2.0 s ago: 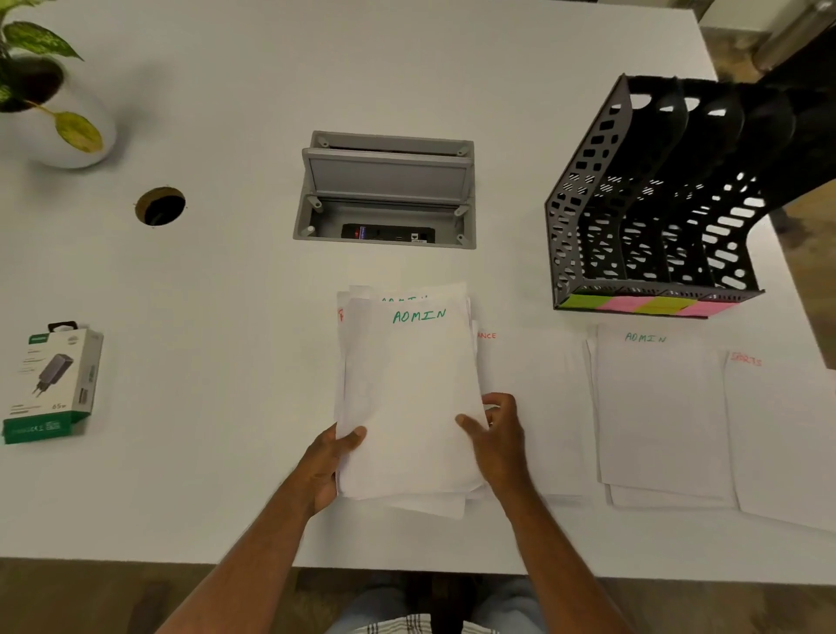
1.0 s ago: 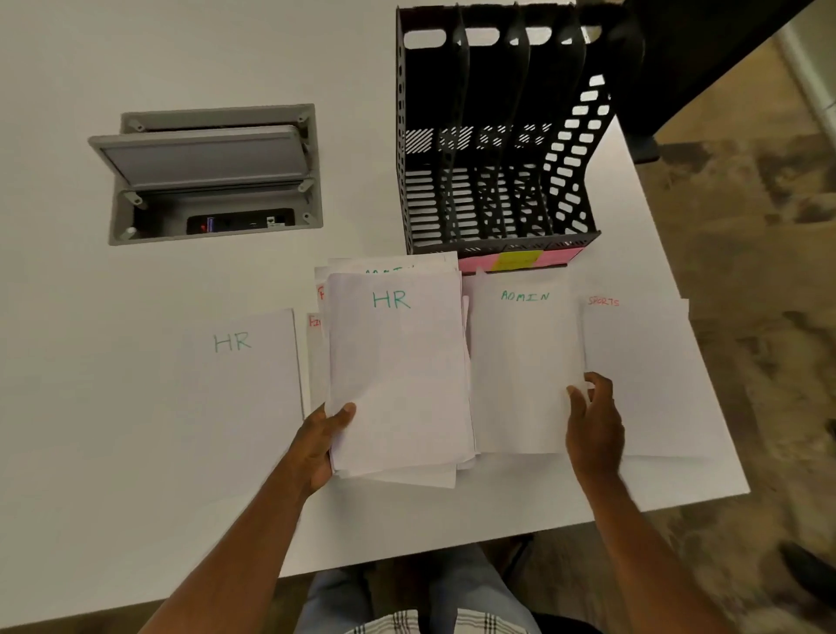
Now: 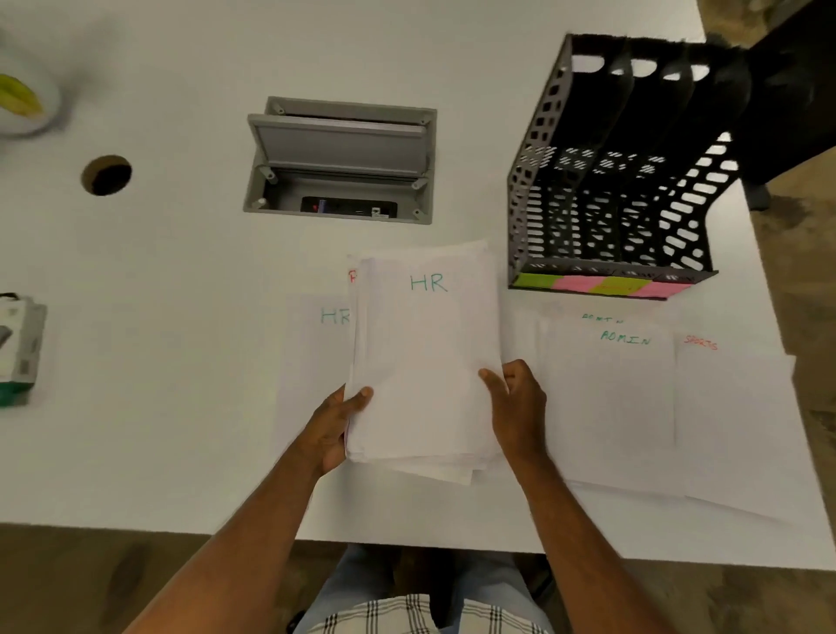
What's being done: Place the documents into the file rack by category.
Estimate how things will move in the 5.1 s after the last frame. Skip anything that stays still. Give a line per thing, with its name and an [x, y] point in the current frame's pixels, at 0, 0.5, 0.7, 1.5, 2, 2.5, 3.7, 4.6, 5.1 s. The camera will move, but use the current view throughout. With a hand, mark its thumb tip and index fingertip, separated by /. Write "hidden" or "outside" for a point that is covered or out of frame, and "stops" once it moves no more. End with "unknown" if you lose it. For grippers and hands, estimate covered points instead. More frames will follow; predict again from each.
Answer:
stack of mixed documents: [423, 361] [302, 350] [281, 339] [317, 358] [369, 369] [500, 376] [494, 374] [488, 369] [359, 378]
sheet labelled HR: [426, 358] [373, 316] [397, 327] hidden hidden [355, 374] [355, 374] [355, 374] hidden
sheet labelled ADMIN: hidden [267, 339] [275, 335] [311, 357] [368, 366] [605, 378] [658, 404] hidden hidden
sheet labelled ADMIN: hidden hidden hidden hidden hidden [482, 366] [549, 348] [616, 397] [616, 397]
sheet labelled HR: hidden hidden hidden hidden hidden hidden [465, 366] [480, 369] [412, 335]
left hand: [367, 390]/[373, 384] [256, 385]/[267, 374] [229, 386]/[242, 374] [257, 394]/[268, 384] [314, 395]/[324, 385] [460, 391]/[461, 385] [457, 389]/[457, 382] [433, 392]/[436, 385] [317, 399]/[324, 391]
right hand: [482, 367]/[495, 385] [430, 345]/[426, 345] [419, 352]/[424, 346] [385, 358]/[390, 363] [450, 381]/[447, 395] [681, 419]/[691, 399] [612, 384]/[605, 384] [530, 379]/[556, 373] [464, 365]/[462, 393]

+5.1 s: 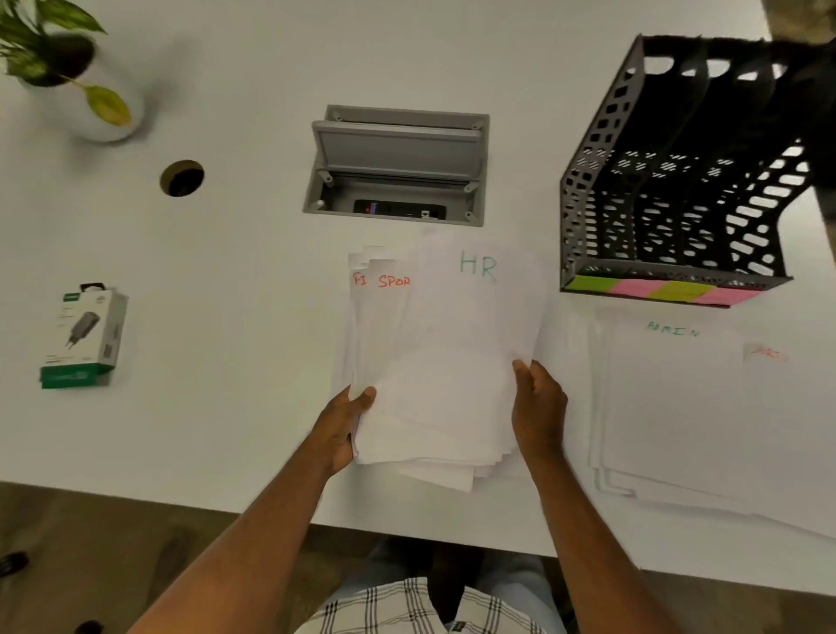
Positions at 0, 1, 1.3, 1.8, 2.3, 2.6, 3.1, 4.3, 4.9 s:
stack of mixed documents: [415, 373] [381, 367] [406, 371] [459, 370] [619, 372] [662, 378] [666, 374] [406, 374] [413, 375]
sheet labelled HR: [468, 333] hidden hidden hidden [412, 373] stops
sheet labelled SPORTS: [384, 353] [387, 366] [411, 370] [492, 356] [711, 376] [796, 425] [808, 438] stops
sheet labelled FINANCE: hidden hidden hidden [414, 351] [608, 358] [676, 376] [679, 371] [528, 384] [541, 389]
left hand: [376, 391]/[380, 384] [329, 399]/[337, 391] [362, 398]/[368, 391] [416, 390]/[419, 384] [584, 383]/[580, 377] [615, 392]/[607, 386] [621, 388]/[613, 383] [363, 400]/[365, 394] [365, 402]/[371, 394]
right hand: [523, 363]/[523, 390] [467, 371]/[469, 365] [460, 389]/[477, 386] [552, 389]/[546, 407] [815, 439]/[831, 420] outside [773, 400]/[793, 404] [574, 412]/[573, 418] [482, 386]/[498, 381]

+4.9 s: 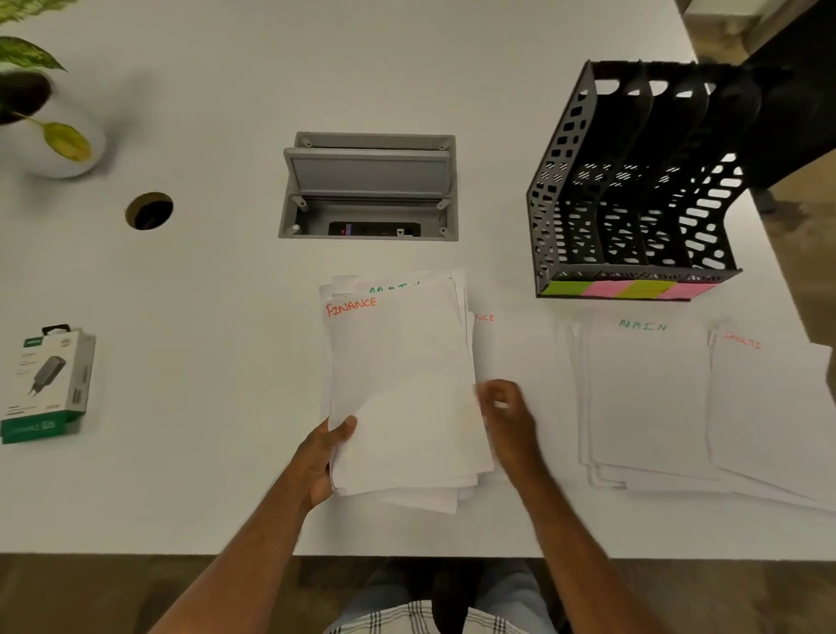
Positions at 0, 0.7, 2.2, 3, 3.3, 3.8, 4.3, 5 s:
stack of mixed documents: [404, 391] [400, 390] [621, 367] [655, 365] [655, 367] [631, 359] [421, 366] [348, 365]
sheet labelled FINANCE: [406, 388] [514, 372] [520, 377] stops
sheet labelled SPORTS: hidden [399, 389] [603, 374] [766, 426] [774, 422] stops
sheet labelled HR: hidden hidden hidden [620, 378] [619, 381] [606, 373] [499, 367] [444, 355]
sheet labelled ADMIN: hidden hidden hidden hidden hidden hidden [405, 347] [347, 350]
left hand: [358, 423]/[362, 414] [359, 420]/[362, 413] [577, 387]/[574, 384] [620, 383]/[609, 379] [621, 384]/[611, 380] [585, 382]/[579, 378] [404, 399]/[404, 390] [311, 413]/[318, 404]
right hand: [473, 395]/[488, 389] [560, 399]/[561, 407] [690, 396]/[704, 423] outside [822, 434]/outside [690, 381]/[706, 397] [557, 373]/[549, 383] [444, 400]/[461, 383]

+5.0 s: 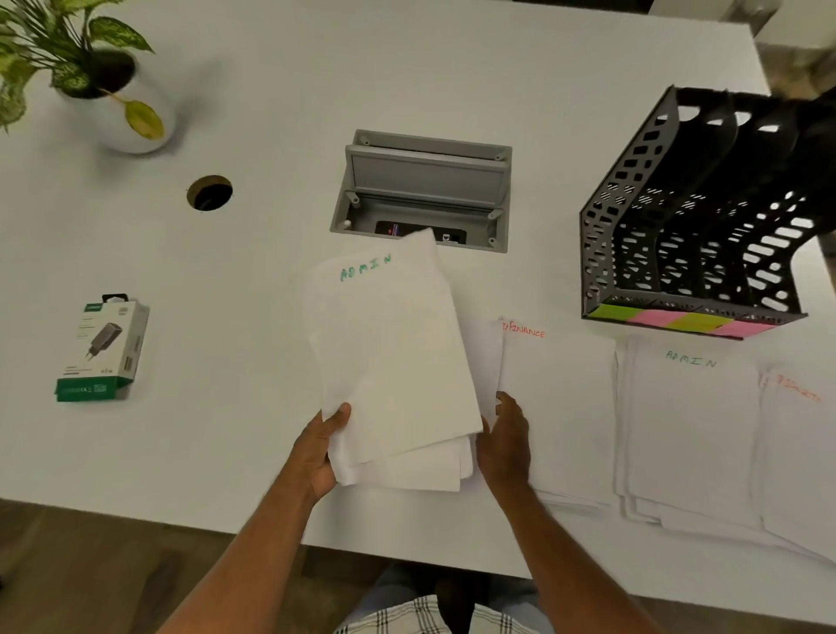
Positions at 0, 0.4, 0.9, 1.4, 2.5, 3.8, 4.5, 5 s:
stack of mixed documents: [393, 366] [458, 384] [563, 414] [585, 412] [656, 425] [677, 422] hidden hidden
sheet labelled HR: [483, 366] [456, 379] [420, 396] stops
sheet labelled ADMIN: [393, 350] [455, 371] [603, 395] [687, 439] hidden hidden hidden [676, 432]
sheet labelled SPORTS: hidden hidden [532, 378] [591, 391] [757, 426] outside hidden hidden
sheet labelled SPORTS: hidden hidden hidden hidden [619, 418] [736, 431] [801, 472] [801, 472]
sheet labelled HR: hidden hidden hidden hidden hidden [653, 405] [669, 418] [530, 388]
left hand: [354, 409]/[359, 401] [420, 414]/[420, 404] [530, 429]/[523, 419] [548, 438]/[535, 429] [623, 427]/[609, 419] [649, 424]/[648, 419] [627, 421]/[618, 420] [461, 394]/[465, 390]
right hand: [484, 412]/[502, 397] [519, 388]/[528, 401] [707, 438]/[694, 430] [763, 474]/[768, 473] outside [829, 442]/[823, 435] [797, 430]/[811, 427] [579, 411]/[598, 372]

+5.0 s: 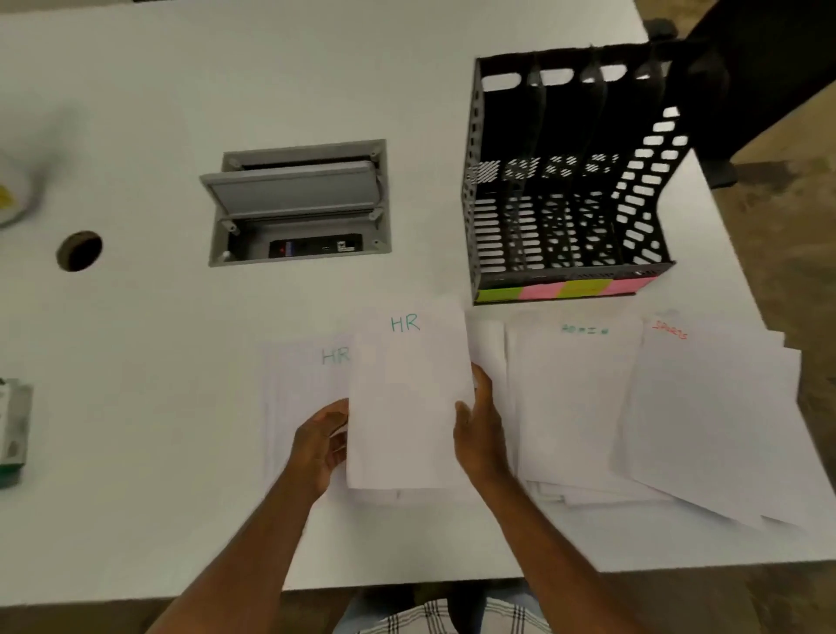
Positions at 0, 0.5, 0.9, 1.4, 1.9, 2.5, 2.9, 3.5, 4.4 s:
stack of HR documents: [308, 405] [308, 405] [321, 418] [285, 397] [268, 385] [279, 401] [288, 392] [352, 352] [566, 151]
sheet labelled HR: [409, 395] [328, 420] [320, 418] hidden hidden hidden hidden hidden hidden
left hand: [343, 414]/[350, 408] [278, 424]/[253, 427] [279, 417]/[271, 418] [235, 403]/[240, 395] [233, 403]/[242, 387] [246, 414]/[225, 392] [249, 411]/[240, 392] [302, 346]/[307, 327] [474, 255]/[468, 260]
right hand: [457, 409]/[471, 366] [358, 467]/[369, 425] [357, 460]/[361, 419] [330, 411]/[369, 378] [281, 392]/[290, 370] [320, 405]/[314, 397] [331, 408]/[326, 393] [394, 379]/[409, 364] [588, 210]/[603, 176]

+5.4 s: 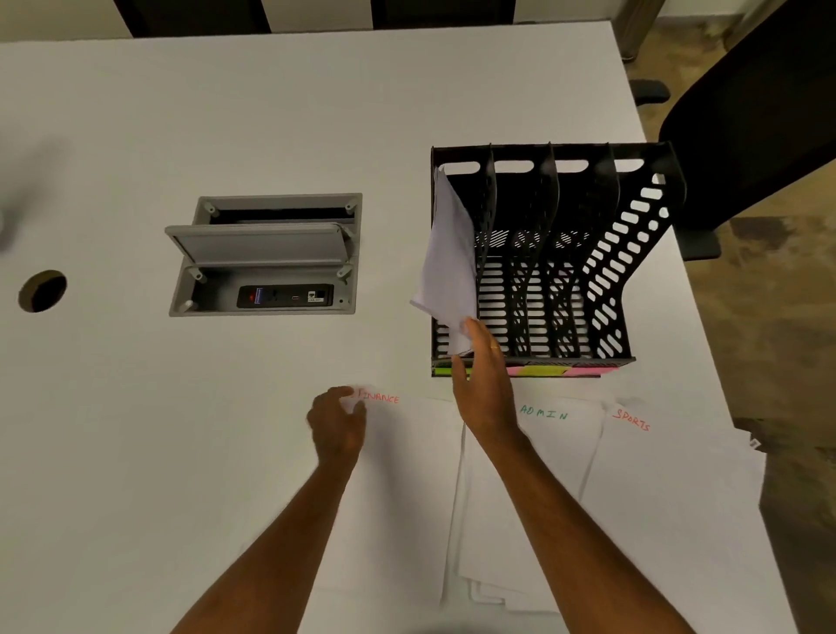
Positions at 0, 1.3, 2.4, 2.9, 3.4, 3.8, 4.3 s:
stack of FINANCE documents: [392, 497] [375, 459] [379, 455] [398, 458] [401, 450] [576, 342] [603, 246]
left hand: [361, 407]/[346, 400] [323, 456]/[332, 442] [327, 441]/[333, 429] [352, 449]/[358, 437] [375, 437]/[377, 420] [463, 358]/[471, 342] [488, 388]/[491, 349]
right hand: [461, 361]/[472, 324] [412, 489]/[463, 456] [414, 480]/[409, 463] [433, 494]/[433, 468] [440, 472]/[437, 454] [588, 431]/[600, 403] [601, 314]/[638, 294]

